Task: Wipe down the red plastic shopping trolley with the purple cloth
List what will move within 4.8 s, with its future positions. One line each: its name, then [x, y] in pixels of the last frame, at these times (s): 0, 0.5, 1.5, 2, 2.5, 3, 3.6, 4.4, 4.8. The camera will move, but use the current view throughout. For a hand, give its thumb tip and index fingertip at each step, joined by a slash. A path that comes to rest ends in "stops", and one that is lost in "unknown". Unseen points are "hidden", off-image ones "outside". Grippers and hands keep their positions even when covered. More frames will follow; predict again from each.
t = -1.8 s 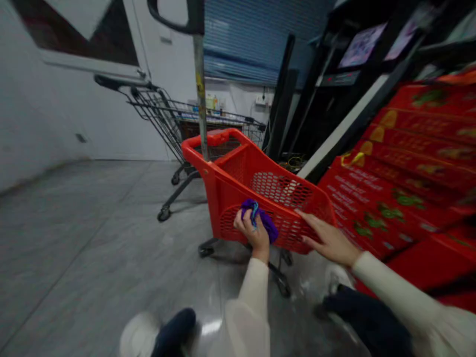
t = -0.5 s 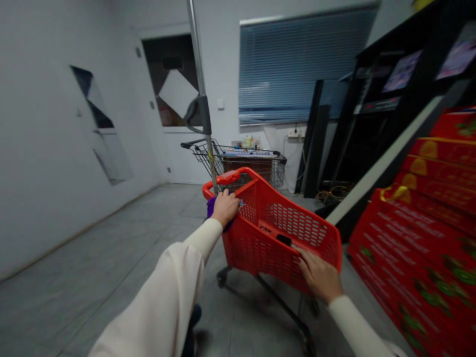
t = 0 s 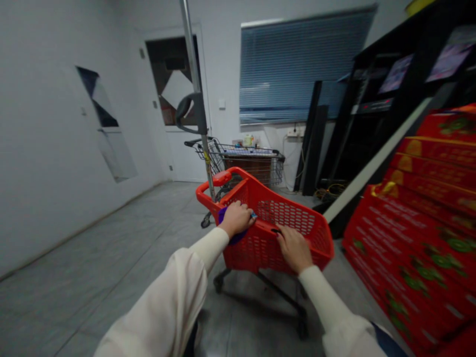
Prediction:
red plastic shopping trolley: [262, 223] [258, 224] [260, 224] [261, 224] [261, 223] [261, 222] [260, 222] [251, 217] [251, 219]
purple cloth: [232, 223] [226, 227] [217, 219] [220, 222] [232, 231] [241, 236] [238, 237] [244, 241] [237, 238]
left hand: [255, 217]/[247, 216] [249, 218]/[242, 217] [237, 205]/[232, 207] [239, 207]/[234, 209] [251, 214]/[245, 216] [259, 220]/[254, 222] [259, 221]/[253, 223] [265, 225]/[260, 228] [253, 219]/[248, 221]
right hand: [280, 233]/[276, 227] [258, 238]/[259, 227] [260, 238]/[261, 226] [270, 244]/[272, 230] [279, 246]/[280, 233] [286, 247]/[286, 234] [284, 251]/[289, 239] [294, 250]/[290, 242] [292, 250]/[290, 253]

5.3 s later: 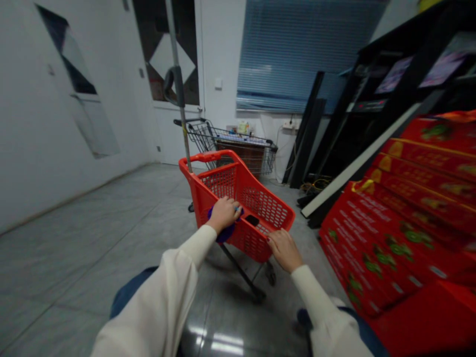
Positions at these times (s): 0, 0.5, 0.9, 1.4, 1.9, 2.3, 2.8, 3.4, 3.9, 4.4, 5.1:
red plastic shopping trolley: [238, 204] [238, 205] [233, 205] [235, 203] [247, 203] [254, 204] [258, 205] [257, 204] [259, 204] [260, 204] [253, 203]
purple cloth: [223, 224] [224, 226] [220, 233] [221, 229] [224, 236] [221, 237] [218, 240] [229, 247] [226, 247] [229, 248] [211, 241]
left hand: [242, 209]/[237, 211] [242, 209]/[237, 212] [241, 218]/[237, 218] [239, 212]/[235, 214] [245, 220]/[242, 221] [246, 228]/[242, 229] [243, 226]/[239, 228] [251, 229]/[248, 228] [245, 226]/[242, 227] [250, 229]/[246, 230] [233, 218]/[229, 223]
right hand: [268, 237]/[265, 238] [266, 239]/[266, 244] [255, 239]/[254, 239] [256, 236]/[258, 238] [252, 240]/[255, 240] [264, 235]/[264, 237] [260, 238]/[262, 242] [264, 235]/[261, 239] [263, 235]/[260, 239] [264, 235]/[260, 240] [258, 223]/[254, 217]

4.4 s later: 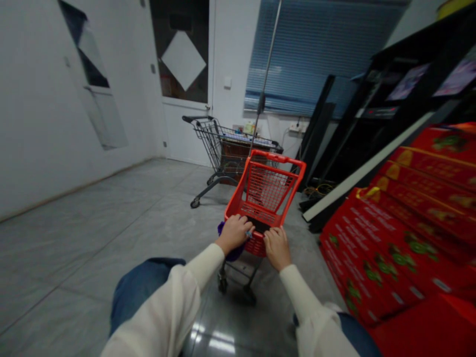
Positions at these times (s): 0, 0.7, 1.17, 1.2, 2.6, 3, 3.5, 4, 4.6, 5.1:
red plastic shopping trolley: [264, 203] [256, 202] [257, 202] [257, 202] [272, 212] [279, 214] [280, 214] [280, 214] [273, 214] [263, 214]
purple cloth: [231, 245] [214, 237] [210, 234] [210, 234] [207, 243] [226, 236] [228, 237] [231, 235] [234, 232] [232, 229]
left hand: [252, 227]/[249, 228] [236, 216]/[231, 220] [231, 213]/[228, 217] [232, 214]/[228, 218] [224, 214]/[221, 218] [246, 213]/[241, 216] [252, 218]/[249, 218] [250, 214]/[247, 215] [250, 211]/[246, 214] [247, 206]/[243, 209]
right hand: [266, 235]/[262, 239] [260, 222]/[256, 217] [253, 224]/[252, 219] [252, 225]/[251, 219] [256, 215]/[258, 217] [262, 217]/[262, 220] [262, 219]/[261, 220] [273, 216]/[273, 217] [264, 215]/[263, 215] [269, 211]/[272, 216]

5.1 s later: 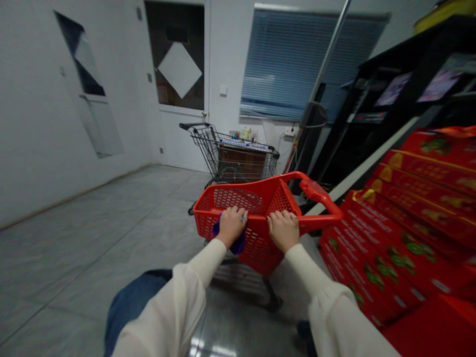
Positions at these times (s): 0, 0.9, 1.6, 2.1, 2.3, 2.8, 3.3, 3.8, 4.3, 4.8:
red plastic shopping trolley: [262, 220] [259, 220] [255, 219] [254, 218] [253, 218] [249, 217] [248, 214] [249, 211] [250, 208] [256, 208]
purple cloth: [231, 237] [231, 235] [254, 237] [253, 236] [254, 236] [255, 238] [248, 233] [251, 234] [238, 232] [232, 235]
left hand: [245, 212]/[242, 215] [245, 210]/[242, 213] [265, 211]/[260, 213] [266, 209]/[262, 213] [265, 209]/[261, 213] [271, 209]/[268, 212] [259, 205]/[258, 210] [266, 207]/[265, 210] [252, 199]/[252, 207] [248, 200]/[245, 205]
right hand: [268, 217]/[270, 222] [285, 217]/[283, 215] [276, 215]/[274, 213] [286, 214]/[288, 217] [286, 216]/[284, 212] [288, 215]/[286, 215] [287, 214]/[281, 204] [288, 213]/[286, 201] [285, 206]/[283, 194] [278, 202]/[276, 192]

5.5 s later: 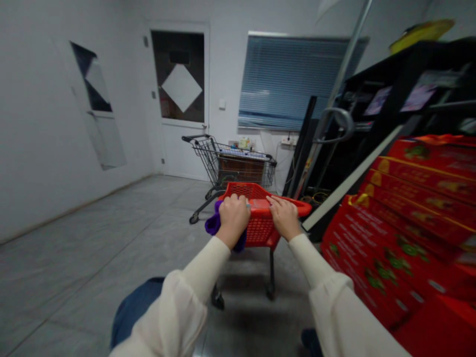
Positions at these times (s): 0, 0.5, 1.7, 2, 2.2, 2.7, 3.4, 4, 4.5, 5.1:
purple cloth: [223, 226] [219, 223] [239, 227] [234, 222] [242, 227] [233, 225] [222, 229] [215, 228] [202, 205] [213, 224]
left hand: [245, 200]/[242, 202] [239, 200]/[237, 203] [254, 205]/[255, 202] [249, 202]/[250, 199] [259, 207]/[260, 203] [249, 204]/[252, 201] [240, 204]/[241, 204] [235, 203]/[231, 206] [219, 207]/[214, 197] [238, 214]/[240, 213]
right hand: [273, 203]/[267, 196] [267, 205]/[264, 198] [275, 212]/[270, 206] [281, 213]/[276, 208] [277, 215]/[274, 208] [261, 220]/[261, 209] [267, 222]/[268, 208] [244, 216]/[249, 209] [244, 221]/[243, 215] [246, 228]/[244, 214]

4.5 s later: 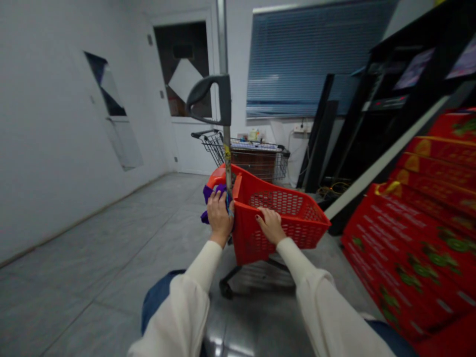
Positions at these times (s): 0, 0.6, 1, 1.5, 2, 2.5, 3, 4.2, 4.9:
red plastic shopping trolley: [266, 213] [266, 213] [265, 213] [264, 213] [262, 212] [260, 211] [257, 211] [253, 211] [251, 208]
purple cloth: [214, 201] [227, 220] [233, 221] [228, 221] [237, 225] [238, 226] [238, 231] [248, 238] [250, 239]
left hand: [231, 203]/[226, 193] [252, 210]/[253, 208] [253, 205]/[252, 207] [252, 213]/[250, 212] [257, 215]/[255, 215] [256, 214]/[254, 213] [257, 217]/[255, 215] [264, 222]/[261, 220] [266, 222]/[263, 221]
right hand: [258, 216]/[257, 210] [260, 223]/[257, 209] [263, 224]/[262, 213] [263, 225]/[263, 214] [267, 225]/[267, 219] [278, 224]/[277, 226] [275, 224]/[277, 226] [285, 231]/[286, 232] [284, 236]/[280, 234]

